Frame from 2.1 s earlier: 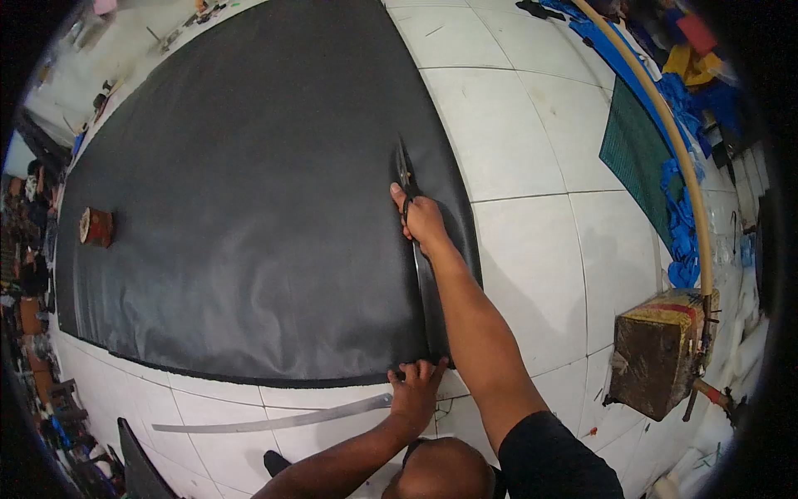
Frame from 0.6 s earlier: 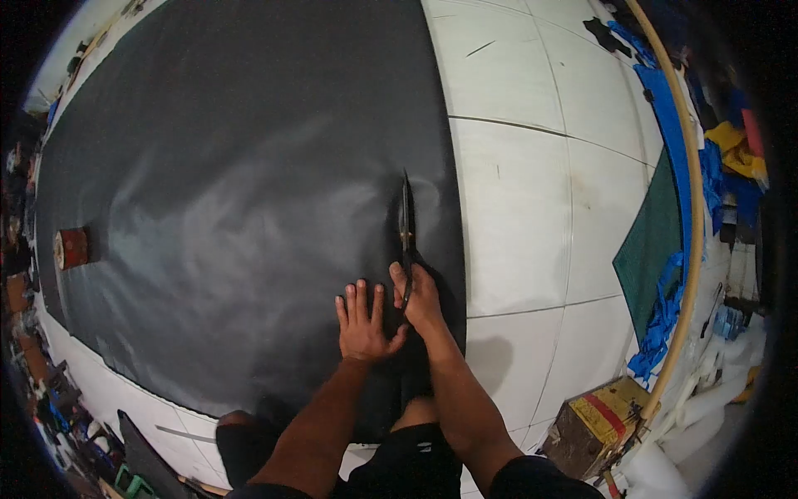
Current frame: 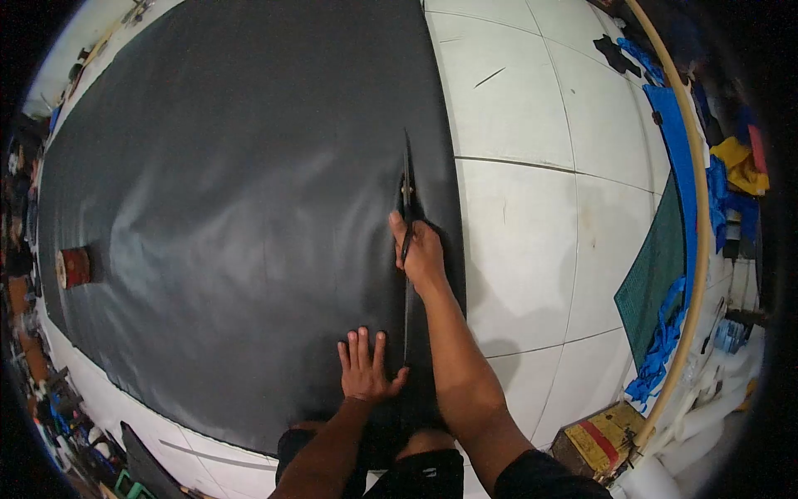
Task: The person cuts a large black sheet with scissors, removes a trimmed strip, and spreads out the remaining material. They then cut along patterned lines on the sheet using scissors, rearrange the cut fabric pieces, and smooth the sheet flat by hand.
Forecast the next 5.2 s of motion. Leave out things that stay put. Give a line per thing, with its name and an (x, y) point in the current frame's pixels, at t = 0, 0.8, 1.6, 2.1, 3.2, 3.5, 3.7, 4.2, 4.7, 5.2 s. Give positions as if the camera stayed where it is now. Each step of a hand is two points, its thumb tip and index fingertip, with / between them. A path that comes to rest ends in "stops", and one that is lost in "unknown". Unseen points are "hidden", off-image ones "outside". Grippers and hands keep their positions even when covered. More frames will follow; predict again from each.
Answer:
black tailor's scissors: (408, 197) (401, 98) (399, 48) outside outside (538, 138) (545, 286) (543, 279) (506, 468) (486, 471)
left hand: (404, 370)/(379, 333) (378, 311)/(354, 281) (372, 96)/(348, 71) (370, 97)/(348, 73) (373, 99)/(348, 78) (370, 101)/(346, 77) (372, 93)/(347, 69) (324, 101)/(305, 81) (243, 451)/(221, 446) (259, 465)/(268, 459)
right hand: (396, 214)/(403, 241) (388, 103)/(396, 131) (387, 46)/(391, 73) outside/(386, 12) outside (499, 121)/(517, 129) (514, 285)/(542, 286) (517, 297)/(544, 305) (481, 482)/(491, 482) (462, 479)/(469, 478)

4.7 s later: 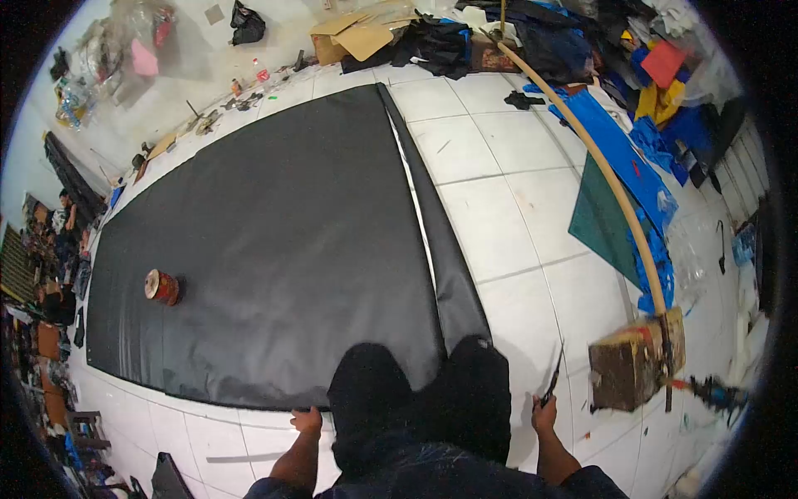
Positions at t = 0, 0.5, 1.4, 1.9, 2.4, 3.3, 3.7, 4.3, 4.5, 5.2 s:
black tailor's scissors: (552, 380) (547, 424) stops
long narrow black strip: (436, 225) (436, 225) (459, 248) (570, 249) (744, 254) hidden (655, 267) stops
left hand: (315, 406)/(292, 410) (329, 411)/(338, 411) (342, 426)/(337, 420) unknown
right hand: (535, 398)/(545, 398) (526, 434)/(533, 434) (509, 382)/(517, 378) unknown

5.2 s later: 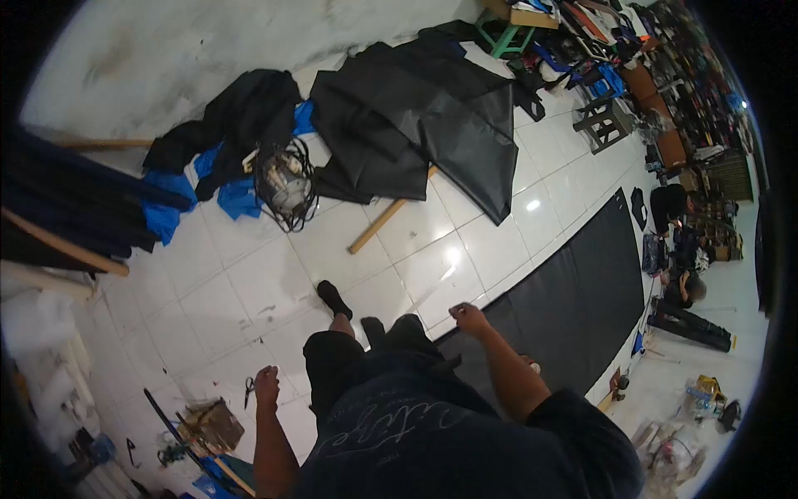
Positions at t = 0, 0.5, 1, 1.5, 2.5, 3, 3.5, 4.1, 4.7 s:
glossy creased black sheet: (455, 137) (455, 137) (455, 137) (455, 137) (455, 137) (455, 137) (448, 121) (476, 81) (518, 139)
left hand: (275, 368)/(272, 367) (210, 50)/(279, 38) (639, 28)/(636, 28) (670, 46)/(665, 38) (516, 23)/(502, 14) (482, 211)/(467, 217) (483, 218)/(469, 221) (463, 180)/(459, 188) (521, 170)/(505, 170)
right hand: (449, 310)/(454, 312) (468, 295)/(468, 299) (535, 158)/(534, 165) (513, 213)/(515, 220) (507, 151)/(508, 155) (455, 173)/(459, 161) (459, 163)/(462, 163) (532, 121)/(539, 120) (584, 149)/(579, 159)

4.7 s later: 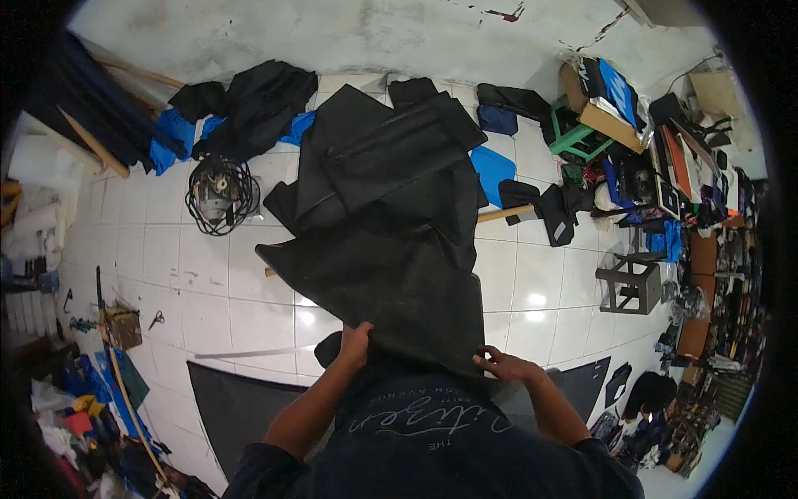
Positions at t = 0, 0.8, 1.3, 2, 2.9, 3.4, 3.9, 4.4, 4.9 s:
glossy creased black sheet: (393, 287) (418, 297) (515, 239) (577, 178) (586, 145) (571, 164) (532, 149) (562, 168) (544, 270)
left hand: (371, 324)/(365, 310) (406, 368)/(399, 368) (450, 210)/(411, 167) (372, 243)/(362, 258) (564, 110)/(516, 89) outside outside (451, 198)/(434, 204) (481, 262)/(474, 241)
right hand: (477, 355)/(483, 353) (518, 318)/(516, 309) (669, 370)/(685, 348) unknown

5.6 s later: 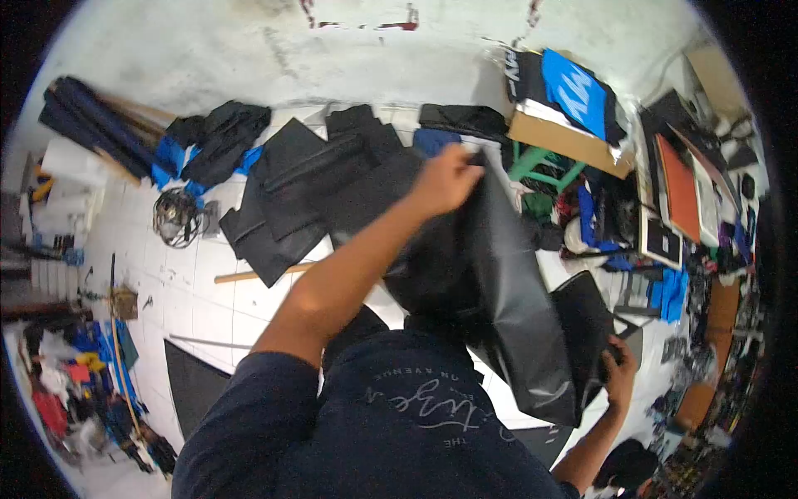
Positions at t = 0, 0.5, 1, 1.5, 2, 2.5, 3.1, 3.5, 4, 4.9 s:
glossy creased black sheet: (499, 281) (557, 232) (447, 208) (447, 208) (447, 208) (447, 208) (447, 208) (447, 208) (447, 208) hidden
matte black fabric panel: (330, 168) (330, 168) (330, 168) (330, 168) (330, 168) (316, 187) (295, 86) (313, 29) (286, 55) (52, 345)
left hand: (476, 171)/(464, 157) (489, 188)/(461, 146) (269, 374)/(266, 377) (288, 349)/(290, 349) (322, 351)/(312, 357) (325, 342)/(315, 348) (311, 330)/(309, 333) (239, 301)/(242, 303) (128, 262)/(125, 246) (145, 470)/(132, 458)
right hand: (607, 356)/(612, 341) (657, 240)/(664, 226) (518, 209)/(524, 206) (353, 271)/(361, 267) (333, 227)/(335, 233) (321, 191)/(329, 194) (242, 71)/(257, 62) unknown

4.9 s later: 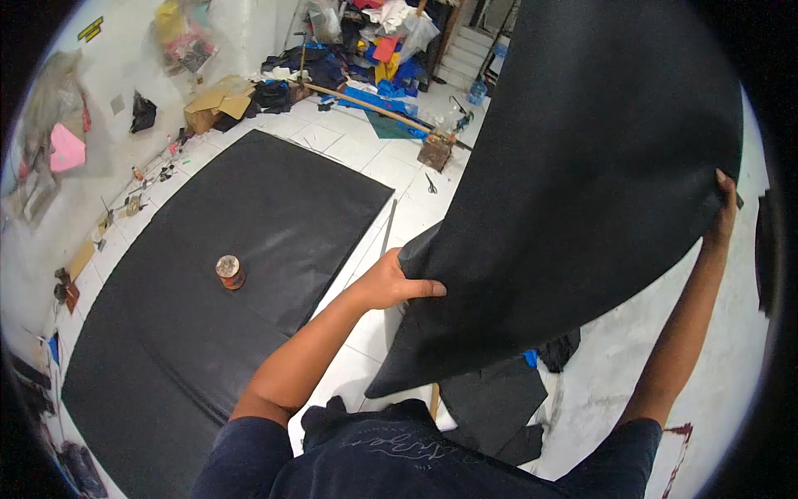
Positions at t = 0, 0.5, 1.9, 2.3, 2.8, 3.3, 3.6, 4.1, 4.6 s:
matte black fabric panel: (586, 187) (511, 160) (296, 57) (302, 49) (322, 85) (343, 82) (362, 72) (388, 44) (380, 24)
left hand: (440, 299)/(449, 258) (371, 163)/(404, 151) (316, 45)/(307, 46) (329, 21)/(325, 27) (312, 46)/(304, 48) (325, 54)/(320, 56) (347, 45)/(341, 47) (352, 17)/(349, 15) outside
right hand: (719, 173)/(712, 162) (602, 75)/(600, 68) (313, 141)/(331, 144) (339, 114)/(347, 117) (378, 88)/(382, 92) (381, 74)/(388, 73) (399, 60)/(404, 59) (417, 29)/(420, 28) (412, 0)/outside

